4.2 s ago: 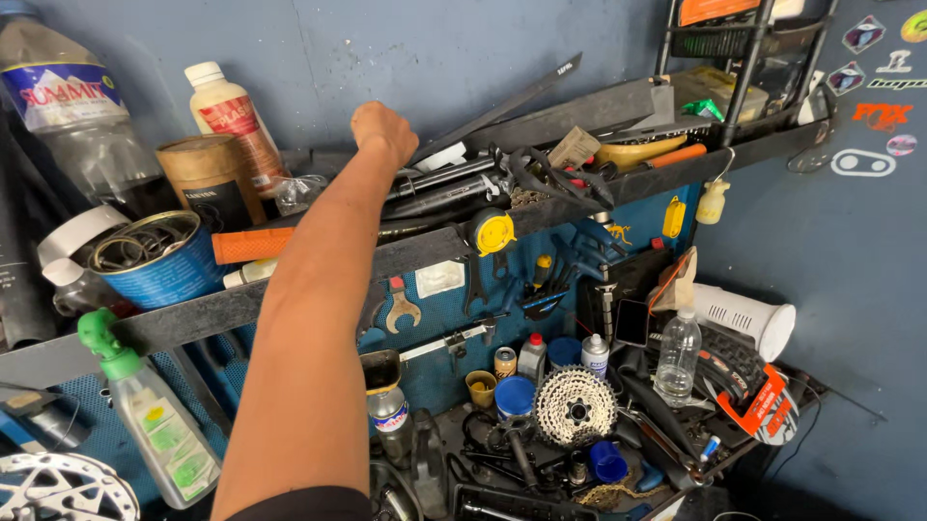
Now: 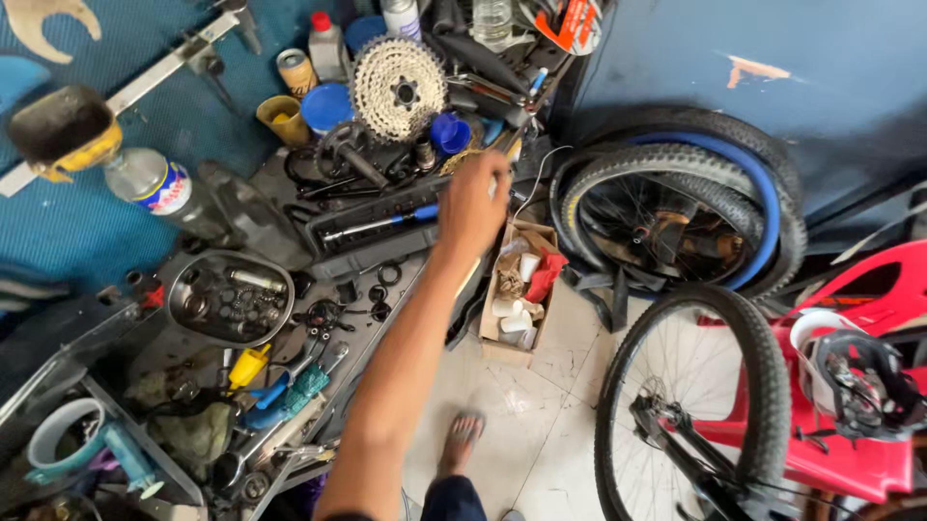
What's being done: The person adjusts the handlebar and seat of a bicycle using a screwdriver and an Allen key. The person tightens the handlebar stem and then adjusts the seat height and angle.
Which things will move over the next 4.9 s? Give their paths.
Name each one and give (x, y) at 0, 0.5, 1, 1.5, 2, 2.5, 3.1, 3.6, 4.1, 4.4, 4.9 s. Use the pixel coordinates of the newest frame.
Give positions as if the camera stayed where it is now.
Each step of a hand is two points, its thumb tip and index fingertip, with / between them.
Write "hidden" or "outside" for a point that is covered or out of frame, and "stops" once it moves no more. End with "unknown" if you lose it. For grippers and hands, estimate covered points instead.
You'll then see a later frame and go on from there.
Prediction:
black mountain bike: (702, 449) (702, 449) (702, 449) outside (669, 474) (646, 501) (657, 484) outside (674, 490) (721, 377) (686, 383)
left hand: (508, 176)/(503, 168) (530, 89)/(523, 82) (544, 91)/(549, 81) (710, 440)/(733, 376) (712, 446)/(741, 417) (718, 448)/(753, 422) (741, 467)/(784, 433) (704, 482)/(756, 448) (635, 501)/(637, 466) (608, 470)/(622, 428) (567, 420)/(599, 368)

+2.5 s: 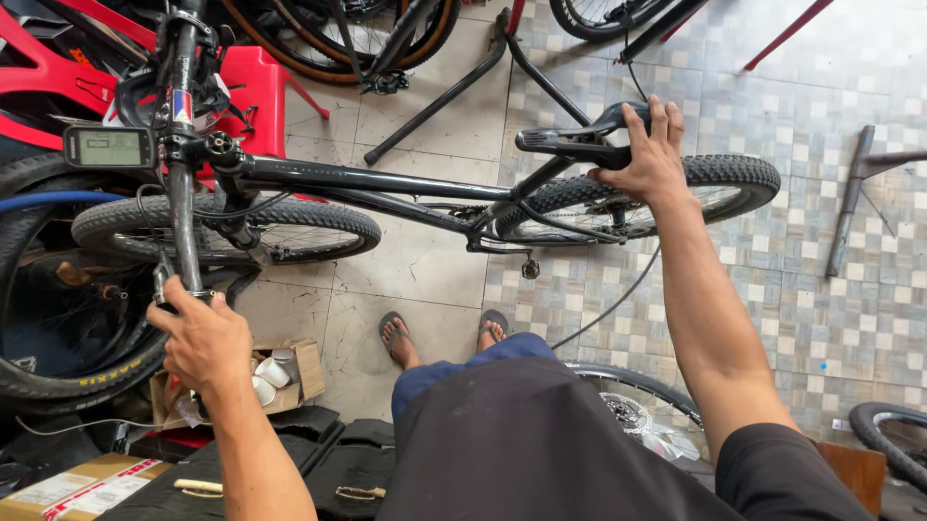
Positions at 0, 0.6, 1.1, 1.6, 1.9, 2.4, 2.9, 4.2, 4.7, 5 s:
black mountain bike: (413, 195) (397, 186) (438, 163) (383, 189) (254, 168) (277, 197) (247, 173) (295, 138) (313, 152) (320, 136)
left hand: (221, 296)/(171, 281) (227, 278)/(161, 265) (249, 316)/(185, 290) (290, 374)/(265, 368) (282, 389)/(234, 390) (254, 431)/(179, 430) (274, 377)/(245, 369) (279, 347)/(236, 349) (247, 413)/(245, 404) (243, 428)/(203, 417)
right hand: (594, 180)/(628, 105) (602, 165)/(618, 84) (425, 221)/(416, 167) outside outside outside outside outside outside outside

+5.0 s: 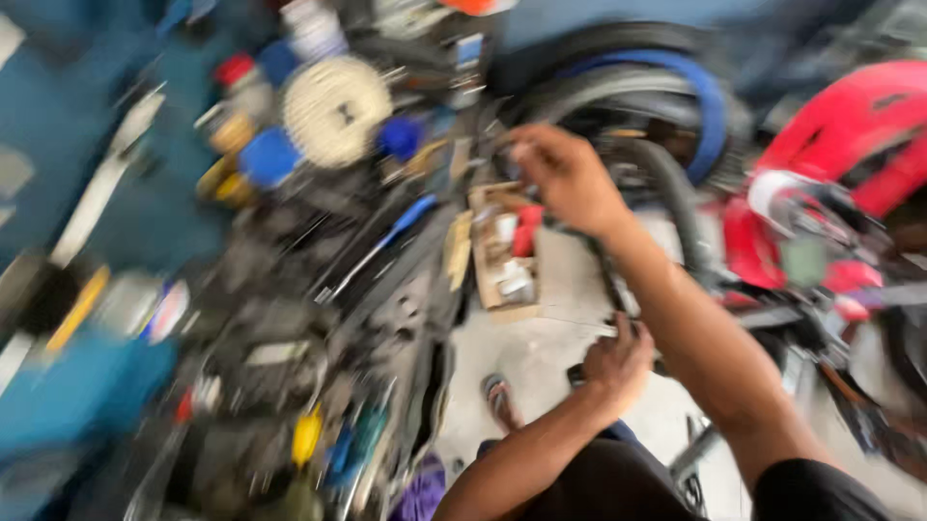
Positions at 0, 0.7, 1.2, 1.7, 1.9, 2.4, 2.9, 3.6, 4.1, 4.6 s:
black mountain bike: (768, 340) (756, 463) (761, 459) (764, 460) (768, 463) (778, 473) (804, 500) outside outside outside
small Allen key: (576, 282) outside outside outside outside outside outside outside hidden hidden
left hand: (634, 353)/(637, 316) (629, 334)/(606, 303) (606, 294)/(589, 265) (614, 285)/(589, 263) (619, 282)/(594, 262) (617, 291)/(591, 275) (726, 412)/(766, 371) outside outside outside
right hand: (519, 152)/(510, 145) outside outside outside outside outside outside outside outside unknown

